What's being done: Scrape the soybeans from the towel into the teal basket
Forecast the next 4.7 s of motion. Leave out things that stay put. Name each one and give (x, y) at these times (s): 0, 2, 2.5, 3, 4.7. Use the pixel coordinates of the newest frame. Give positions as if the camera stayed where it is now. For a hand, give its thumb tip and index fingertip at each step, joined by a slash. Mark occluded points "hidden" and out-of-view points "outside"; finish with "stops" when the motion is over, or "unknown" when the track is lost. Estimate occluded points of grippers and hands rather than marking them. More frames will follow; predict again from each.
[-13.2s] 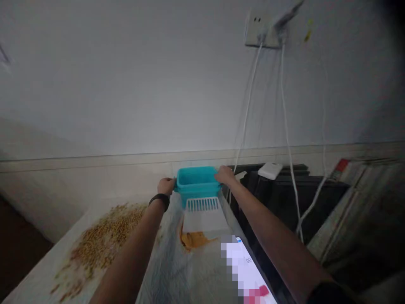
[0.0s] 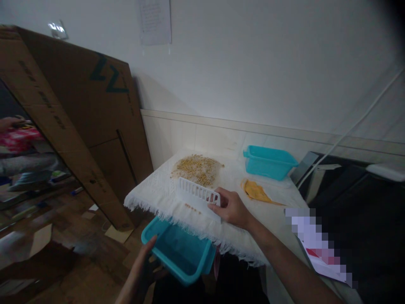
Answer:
white slotted plastic scraper: (199, 196) (210, 183) (212, 182) (209, 184) (219, 198)
right hand: (209, 206)/(214, 205) (222, 187)/(227, 186) (223, 186)/(227, 186) (220, 188)/(226, 188) (231, 203)/(236, 206)

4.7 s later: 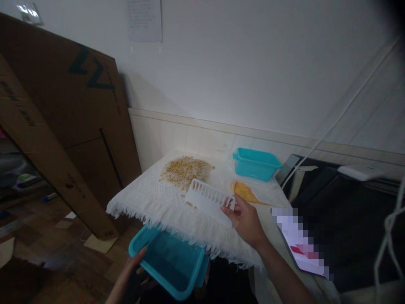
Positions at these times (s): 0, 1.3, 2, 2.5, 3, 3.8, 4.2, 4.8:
teal plastic basket: (170, 260) (164, 257) (163, 255) (165, 259) stops
white slotted plastic scraper: (209, 201) (199, 193) (193, 195) (206, 183) (204, 185) (201, 188) stops
right hand: (221, 206)/(226, 208) (210, 200)/(213, 201) (207, 200)/(210, 201) (218, 188)/(220, 190) (217, 190)/(219, 191) (214, 192)/(216, 193) (213, 193)/(215, 193) (214, 192)/(219, 193)

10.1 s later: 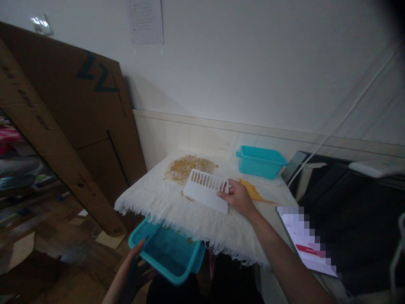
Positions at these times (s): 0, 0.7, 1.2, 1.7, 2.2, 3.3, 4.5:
white slotted plastic scraper: (207, 191) (200, 194) (201, 194) (204, 200) (206, 189) (203, 191) (188, 205)
right hand: (218, 194)/(222, 191) (210, 199)/(215, 198) (211, 202)/(216, 202) (215, 208)/(222, 207) (214, 196)/(222, 194) (212, 197)/(218, 197) (202, 210)/(206, 211)

